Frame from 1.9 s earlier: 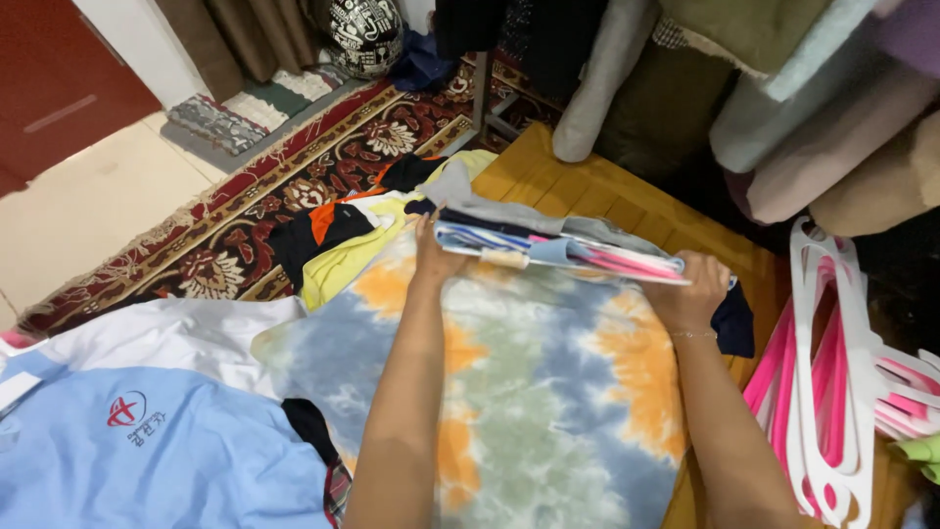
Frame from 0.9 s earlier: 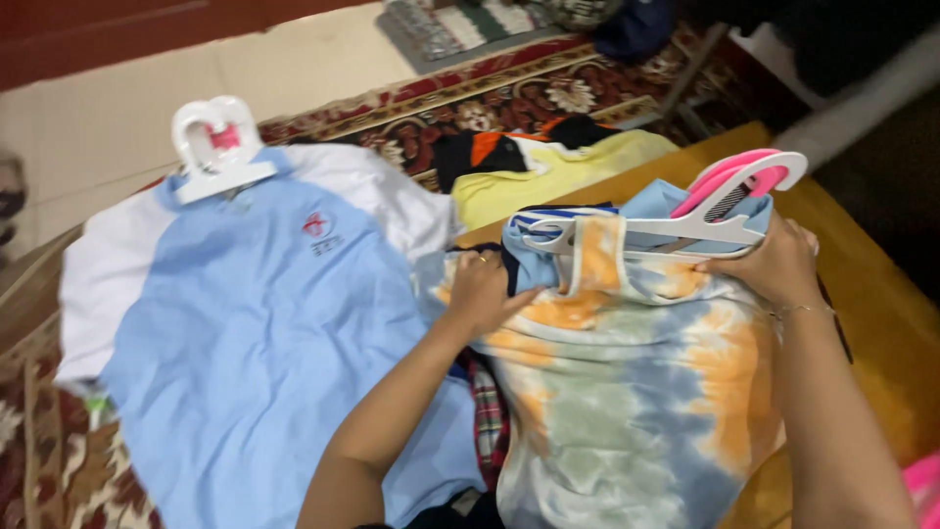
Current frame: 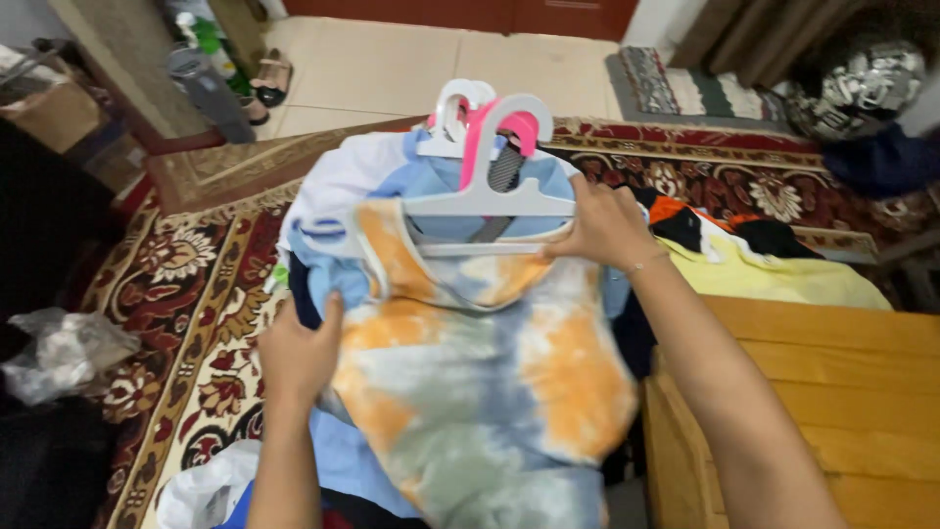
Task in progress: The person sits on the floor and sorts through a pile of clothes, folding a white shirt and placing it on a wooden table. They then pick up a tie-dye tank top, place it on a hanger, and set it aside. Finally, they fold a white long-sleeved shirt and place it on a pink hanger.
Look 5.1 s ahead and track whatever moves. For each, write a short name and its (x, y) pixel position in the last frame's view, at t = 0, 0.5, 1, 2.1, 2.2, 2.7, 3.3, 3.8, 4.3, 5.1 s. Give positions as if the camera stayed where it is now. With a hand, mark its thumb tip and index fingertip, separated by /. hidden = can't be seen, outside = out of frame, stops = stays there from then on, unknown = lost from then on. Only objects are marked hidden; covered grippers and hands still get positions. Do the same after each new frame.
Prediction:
bunch of clothes on hangers with tie-dye tank top: (477, 389) (445, 367) (436, 292) (446, 299) (446, 297) (447, 311) (428, 331) (433, 335) (432, 335) (427, 359)
left hand: (338, 294)/(324, 315) (345, 283)/(337, 294) (322, 198)/(307, 209) (356, 209)/(336, 218) (359, 212)/(337, 219) (304, 281)/(286, 270) (328, 342)/(289, 363) (343, 362)/(350, 353) (324, 381)/(326, 370) (254, 415)/(259, 402)
right hand: (539, 258)/(575, 193) (500, 257)/(518, 208) (485, 165)/(501, 83) (500, 216)/(510, 182) (515, 245)/(528, 211) (533, 321)/(563, 302) (505, 397)/(531, 384) (493, 408)/(499, 384) (485, 398)/(481, 376) (534, 432)/(526, 417)

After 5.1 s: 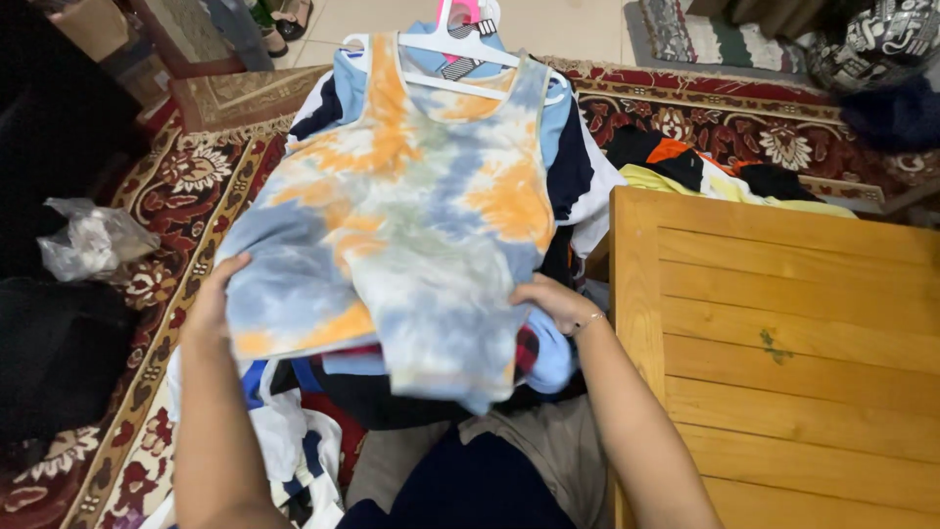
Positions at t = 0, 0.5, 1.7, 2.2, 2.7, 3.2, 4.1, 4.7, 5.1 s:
bunch of clothes on hangers with tie-dye tank top: (414, 228) (426, 234) (518, 140) hidden hidden hidden hidden hidden hidden
left hand: (256, 258)/(262, 260) (333, 281)/(318, 259) (844, 391)/(883, 400) (825, 506)/outside (825, 513)/outside (808, 515)/outside outside outside outside
right hand: (508, 300)/(503, 292) (505, 306)/(525, 258) (806, 389)/(825, 375) (796, 493)/(849, 493) (808, 497)/(853, 493) (798, 504)/(830, 505) outside outside outside

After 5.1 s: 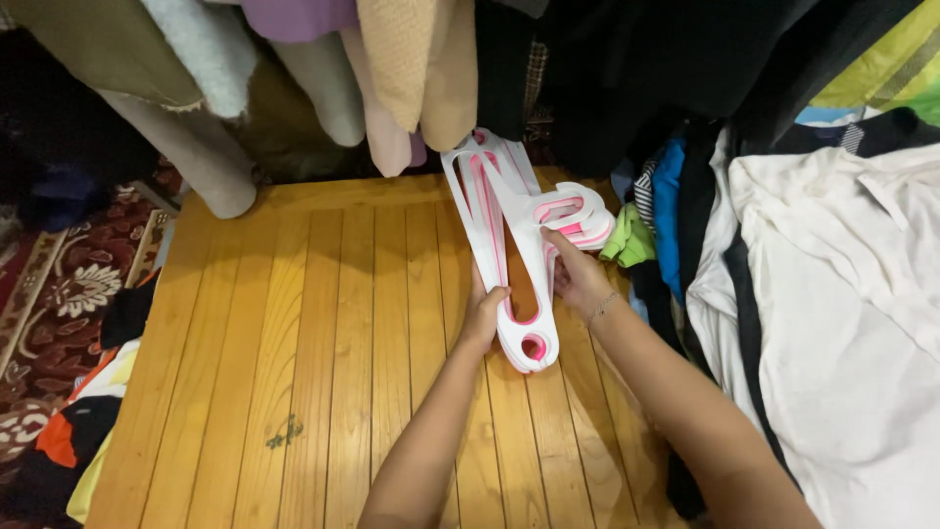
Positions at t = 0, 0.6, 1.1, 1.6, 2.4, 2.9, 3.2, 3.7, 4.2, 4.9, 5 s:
stack of pink and white hangers: (511, 242) (530, 243) (545, 252) (530, 265) (541, 258) (532, 254) (534, 258) (527, 254) (526, 243) (531, 241) (539, 238)
left hand: (513, 282)/(478, 239) (518, 293)/(490, 249) (525, 286)/(510, 254) (507, 278)/(499, 260) (508, 272)/(484, 260) (520, 290)/(475, 265) (510, 291)/(467, 270) (513, 282)/(474, 262) (522, 273)/(491, 252) (524, 271)/(496, 248) (535, 267)/(505, 244)
right hand: (537, 226)/(548, 251) (527, 243)/(569, 235) (520, 275)/(575, 235) (550, 281)/(562, 251) (544, 297)/(562, 235) (529, 285)/(545, 239) (616, 232)/(615, 212) (544, 258)/(553, 233) (545, 248)/(548, 224) (549, 246)/(552, 222) (562, 244)/(562, 222)

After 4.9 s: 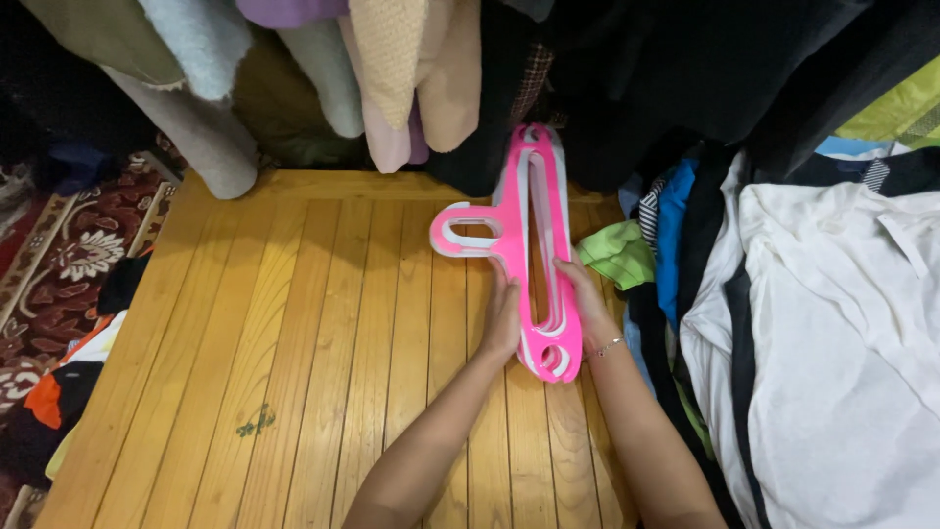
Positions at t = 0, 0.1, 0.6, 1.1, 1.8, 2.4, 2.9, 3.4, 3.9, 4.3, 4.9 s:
stack of pink and white hangers: (529, 250) (537, 248) (556, 213) (537, 198) (541, 186) (546, 210) stops
white long-sleeved shirt: (852, 353) (852, 353) (852, 353) (852, 353) (852, 353) (852, 353) (852, 353) outside outside outside outside
left hand: (518, 280)/(493, 253) (530, 277)/(502, 251) (555, 231)/(527, 212) (535, 212)/(512, 195) (532, 200)/(513, 189) (696, 249)/(701, 204) outside (881, 273)/(900, 256) (868, 285)/(873, 274) (869, 301)/(871, 287) (901, 328)/(884, 317)
right hand: (546, 256)/(552, 232) (560, 255)/(563, 233) (579, 212)/(579, 201) (558, 199)/(559, 185) (576, 180)/(566, 179) (681, 168)/(698, 146) outside outside outside outside (922, 305)/outside

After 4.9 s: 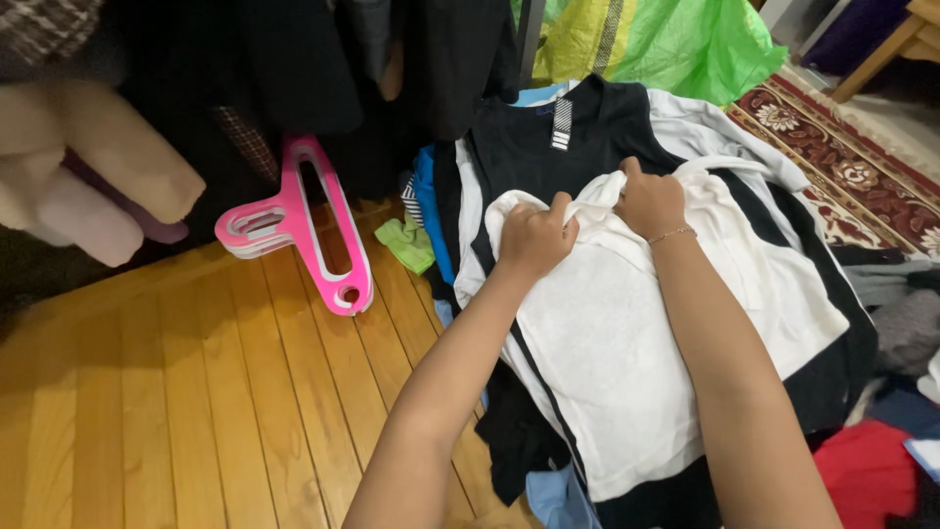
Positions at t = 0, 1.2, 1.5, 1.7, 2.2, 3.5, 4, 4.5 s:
white long-sleeved shirt: (632, 316) (681, 361) (666, 368) (657, 374) (552, 377) (278, 446) stops
left hand: (575, 215)/(562, 211) (516, 360)/(498, 358) (489, 382)/(477, 382) (464, 395)/(448, 399) (339, 435)/(329, 450) (472, 435)/(466, 404) outside outside
right hand: (618, 188)/(628, 173) (579, 314)/(588, 318) (558, 343)/(571, 343) (531, 358)/(544, 356) (405, 412)/(422, 409) (478, 382)/(481, 337) (754, 372)/(798, 344) (760, 386)/(809, 353)

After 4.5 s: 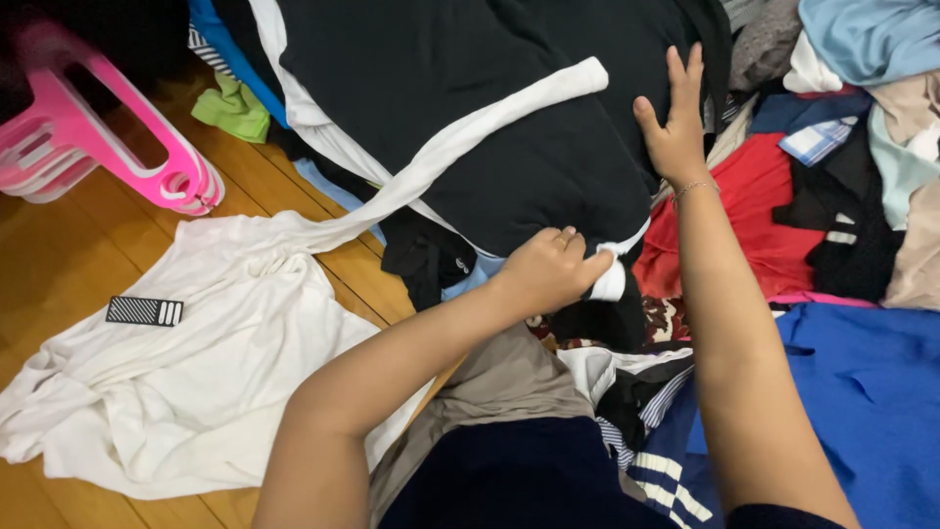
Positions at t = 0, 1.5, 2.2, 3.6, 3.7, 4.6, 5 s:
white long-sleeved shirt: (198, 375) (198, 375) (198, 375) (198, 375) (198, 375) (291, 335) (244, 391)
left hand: (591, 258)/(594, 260) (477, 41)/(455, 5) outside outside (466, 4)/outside (134, 328)/(130, 320) (134, 412)/(82, 390)
right hand: (638, 99)/(675, 47) outside outside outside outside (249, 210)/(259, 199) (249, 278)/(228, 215)

